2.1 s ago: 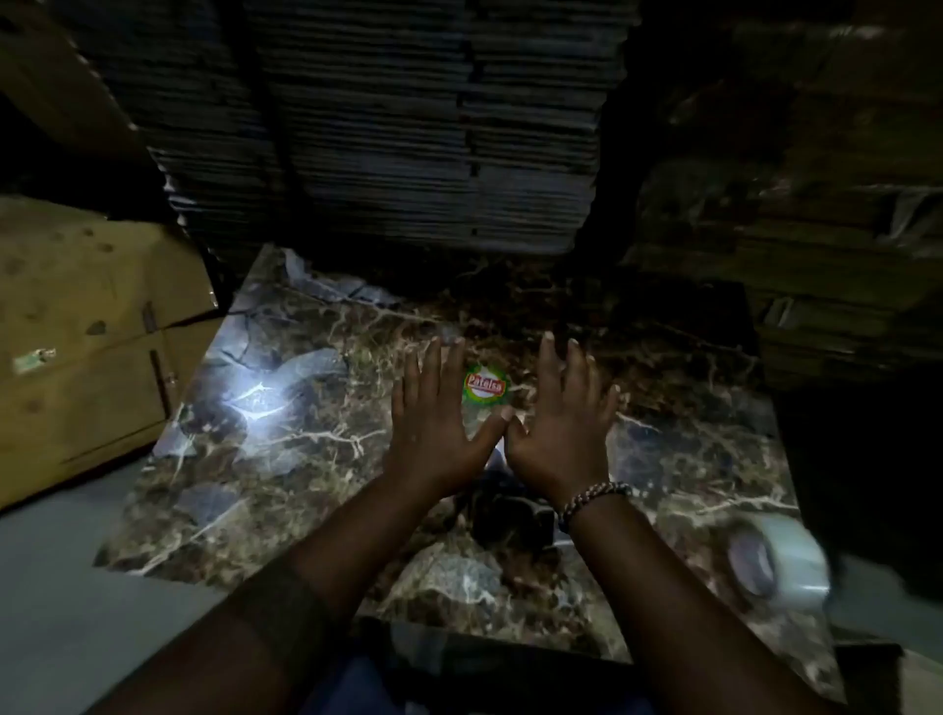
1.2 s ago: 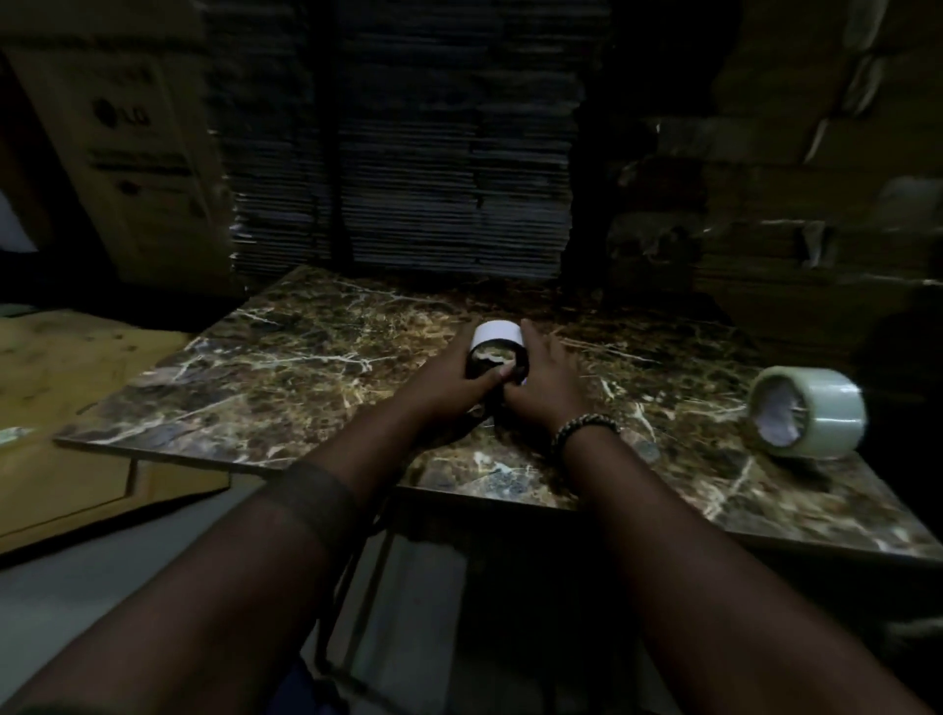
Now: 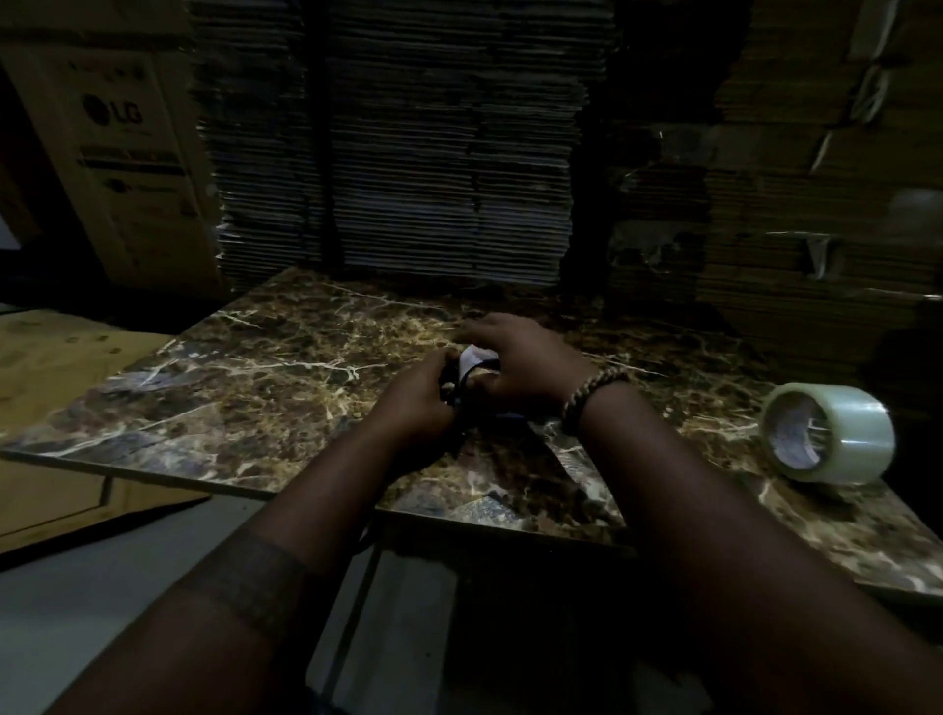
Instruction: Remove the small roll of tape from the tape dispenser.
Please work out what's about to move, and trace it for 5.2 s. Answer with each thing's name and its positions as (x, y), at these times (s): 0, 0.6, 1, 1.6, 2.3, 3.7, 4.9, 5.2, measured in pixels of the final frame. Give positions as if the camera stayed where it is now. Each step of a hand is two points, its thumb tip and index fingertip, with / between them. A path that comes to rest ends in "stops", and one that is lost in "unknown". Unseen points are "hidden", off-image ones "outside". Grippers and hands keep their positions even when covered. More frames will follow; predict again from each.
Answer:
small white tape roll: (477, 364) (480, 359) (496, 358) (524, 351) (528, 351) (517, 355) (517, 349) (528, 348)
blue tape dispenser: (469, 395) (508, 408) (502, 404) (508, 402) (508, 403) (512, 413) stops
left hand: (474, 407)/(475, 363) (471, 413)/(467, 330) (473, 411)/(466, 332) (476, 410)/(462, 331) (478, 408)/(464, 330) (502, 419)/(479, 328) (509, 416)/(498, 321) (502, 411)/(514, 355)
right hand: (470, 380)/(456, 339) (477, 370)/(450, 359) (495, 349)/(478, 326) (542, 359)/(543, 326) (544, 359)/(552, 327) (534, 367)/(537, 346) (515, 375)/(530, 307) (527, 375)/(536, 311)

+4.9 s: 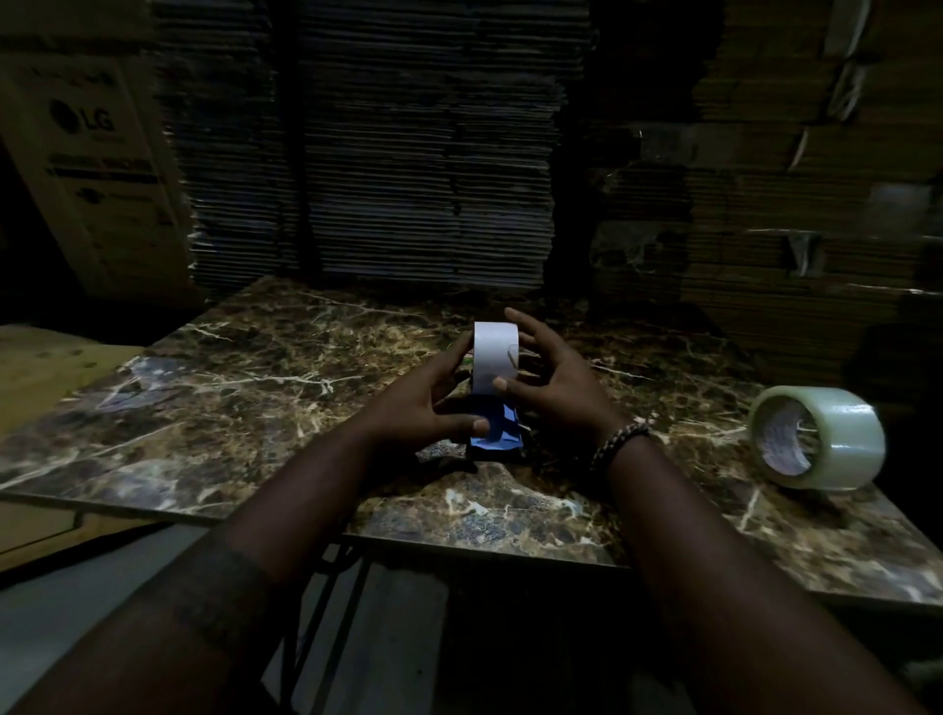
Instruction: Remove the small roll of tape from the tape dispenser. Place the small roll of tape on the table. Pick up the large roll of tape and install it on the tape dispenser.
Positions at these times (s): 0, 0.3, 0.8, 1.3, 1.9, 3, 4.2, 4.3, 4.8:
small white tape roll: (497, 357) (507, 356) (543, 352) (576, 336) (621, 341) (622, 355) stops
blue tape dispenser: (495, 420) (496, 422) (497, 415) (519, 408) stops
large clear tape roll: (816, 438) (816, 438) (816, 438) (816, 438) (816, 438) (816, 438) (827, 432) (828, 433) (754, 389)
left hand: (488, 428)/(476, 329) (481, 423)/(493, 364) (483, 418)/(496, 368) (559, 365)/(542, 290) (618, 368)/(596, 338) (611, 377)/(597, 306) (844, 439)/(814, 425) (841, 437)/(818, 425) (752, 396)/(748, 365)
right hand: (494, 385)/(508, 313) (507, 385)/(514, 318) (541, 379)/(553, 312) (568, 361)/(597, 305) (600, 359)/(638, 313) (618, 366)/(650, 322) (854, 380)/(811, 425) (842, 383)/(805, 423) (780, 354)/(742, 360)

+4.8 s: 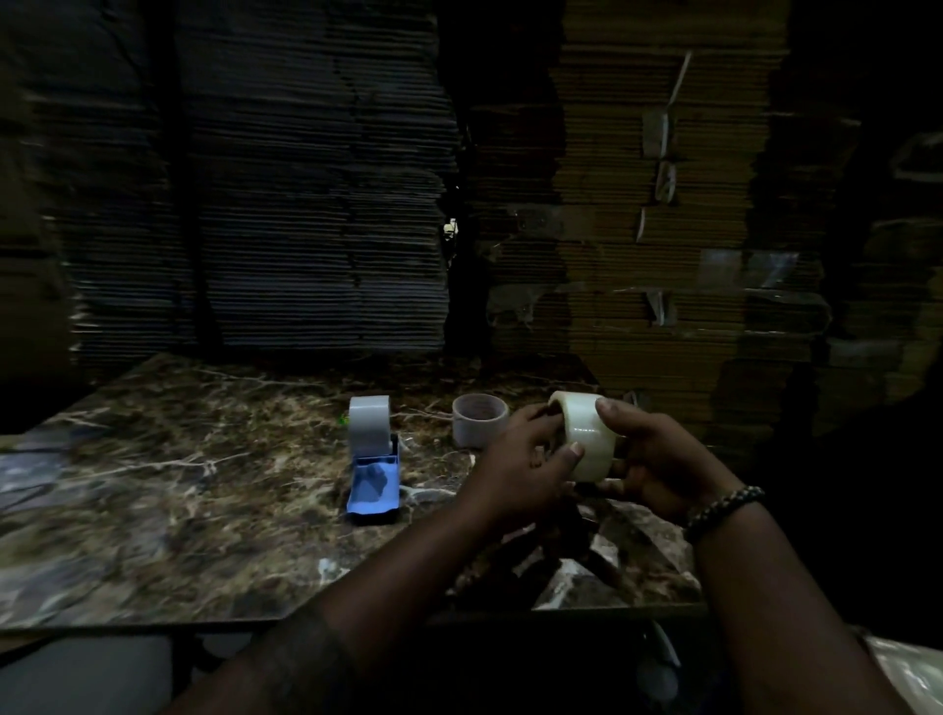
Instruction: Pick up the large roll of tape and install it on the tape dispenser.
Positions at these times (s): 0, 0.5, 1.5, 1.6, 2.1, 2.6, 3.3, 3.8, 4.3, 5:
blue tape dispenser: (373, 470) (373, 470) (368, 482) (370, 483) (367, 497) (369, 507) (367, 510) (367, 509) (356, 505) (366, 501)
large clear tape roll: (584, 435) (463, 412) (419, 433) (418, 433) (413, 443) (399, 450) (379, 448) (373, 447) (359, 444) (348, 448)
left hand: (576, 442)/(576, 414) (424, 398)/(428, 389) (368, 421)/(368, 401) (367, 431)/(366, 401) (363, 464)/(362, 418) (365, 467)/(365, 417) (364, 452)/(357, 402) (365, 471)/(352, 409) (364, 476)/(336, 414) (318, 460)/(323, 412)
right hand: (593, 405)/(573, 411) (469, 397)/(462, 380) (418, 449)/(427, 390) (417, 451)/(426, 392) (408, 472)/(419, 399) (396, 487)/(407, 411) (378, 490)/(392, 413) (372, 488)/(400, 392) (387, 479)/(423, 389) (421, 439)/(421, 410)

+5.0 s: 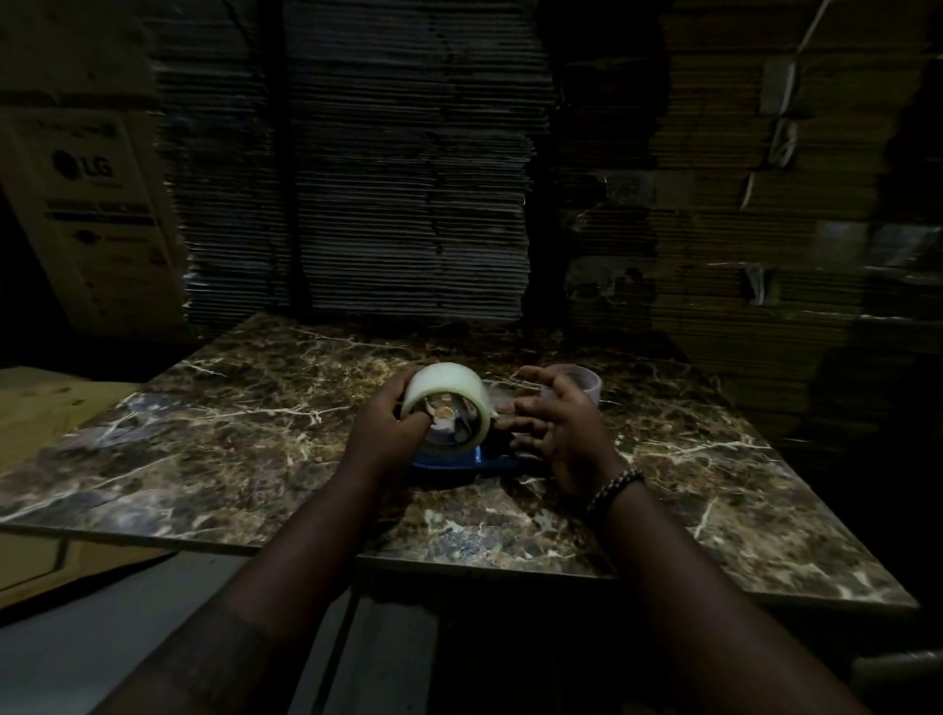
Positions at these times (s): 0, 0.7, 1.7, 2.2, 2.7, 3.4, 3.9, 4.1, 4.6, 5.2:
large clear tape roll: (446, 408) (448, 407) (465, 407) (468, 405) (468, 405) (466, 403) (459, 402) (459, 404) (459, 403) (440, 413)
left hand: (423, 416)/(423, 371) (462, 443)/(426, 376) (460, 471)/(444, 381) (449, 470)/(445, 375) (442, 471)/(441, 381) (443, 468)/(437, 382) (441, 471)/(433, 386) (456, 448)/(426, 357) (445, 378)/(460, 359) (405, 415)/(404, 395)
right hand: (522, 403)/(520, 375) (501, 402)/(506, 386) (513, 425)/(522, 409) (531, 435)/(537, 416) (543, 434)/(542, 424) (556, 430)/(556, 439) (544, 439)/(546, 434) (543, 438)/(544, 429) (542, 426)/(541, 415) (498, 407)/(507, 392)

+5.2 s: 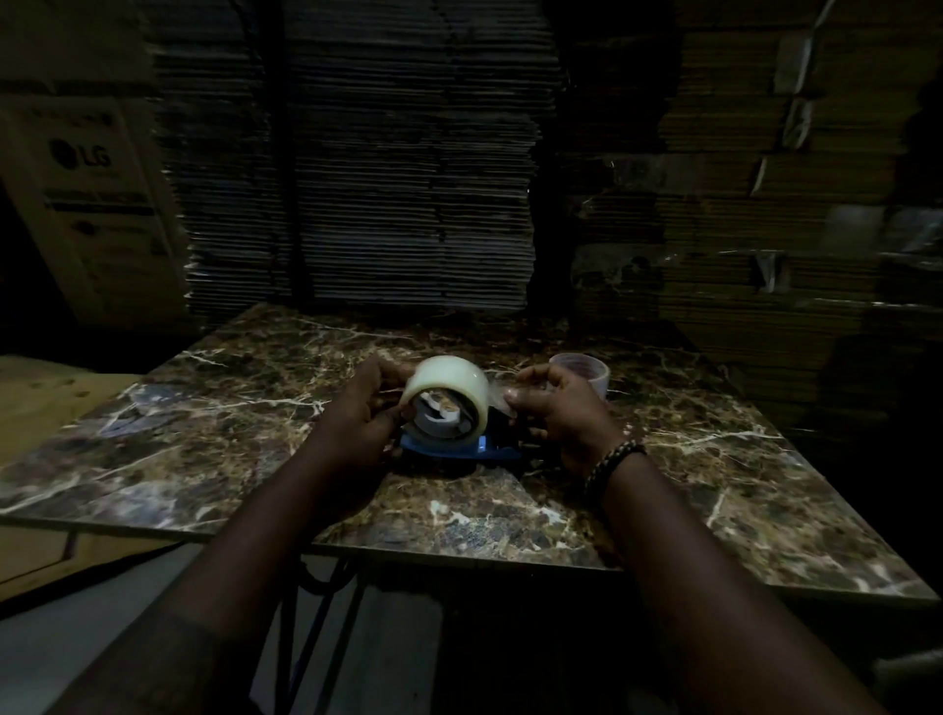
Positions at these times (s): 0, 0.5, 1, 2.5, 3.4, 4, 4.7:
blue tape dispenser: (463, 450) (466, 451) (471, 454) (481, 444) stops
left hand: (410, 405)/(408, 384) (413, 410)/(424, 371) (412, 431)/(427, 370) (426, 429)/(421, 385) (418, 448)/(430, 393) (419, 442)/(428, 385) (433, 437)/(428, 383)
right hand: (504, 396)/(514, 381) (508, 405)/(520, 387) (518, 417)/(529, 401) (551, 429)/(553, 428) (537, 444)/(537, 433) (534, 422)/(537, 412) (543, 429)/(530, 432)

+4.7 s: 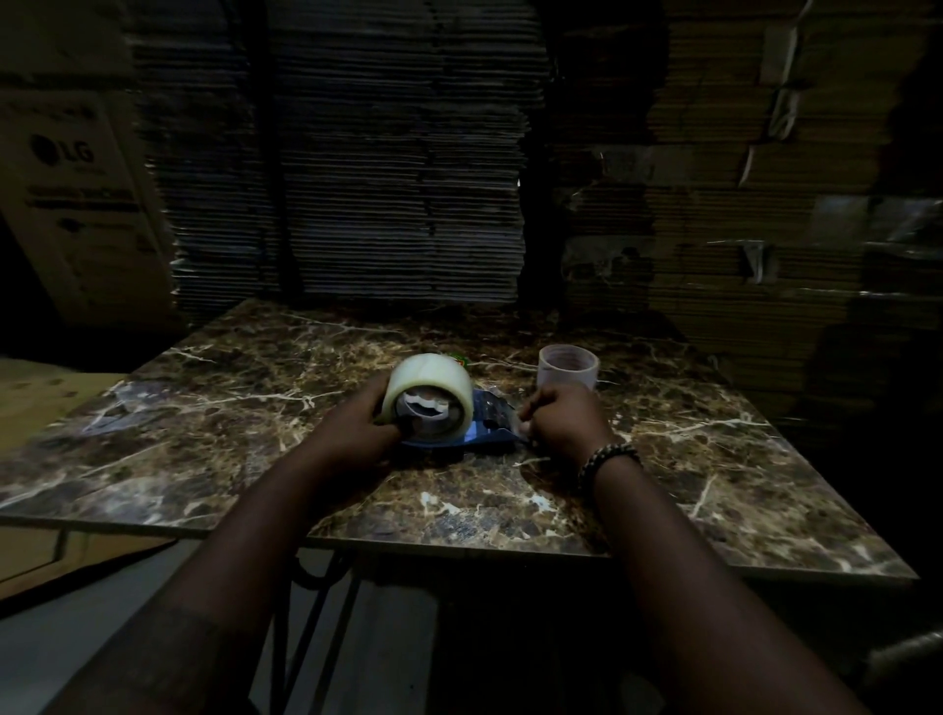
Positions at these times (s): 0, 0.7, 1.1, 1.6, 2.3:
large clear tape roll: (429, 398) (431, 397) (430, 398) (443, 393) (449, 388)
left hand: (423, 429)/(417, 376) (414, 428)/(411, 393) (415, 458)/(411, 391) (426, 448)/(414, 382) (439, 434)/(420, 381)
right hand: (532, 420)/(519, 423) (521, 423)/(514, 425) (494, 431)/(505, 399) (514, 445)/(504, 404) (516, 445)/(505, 404)

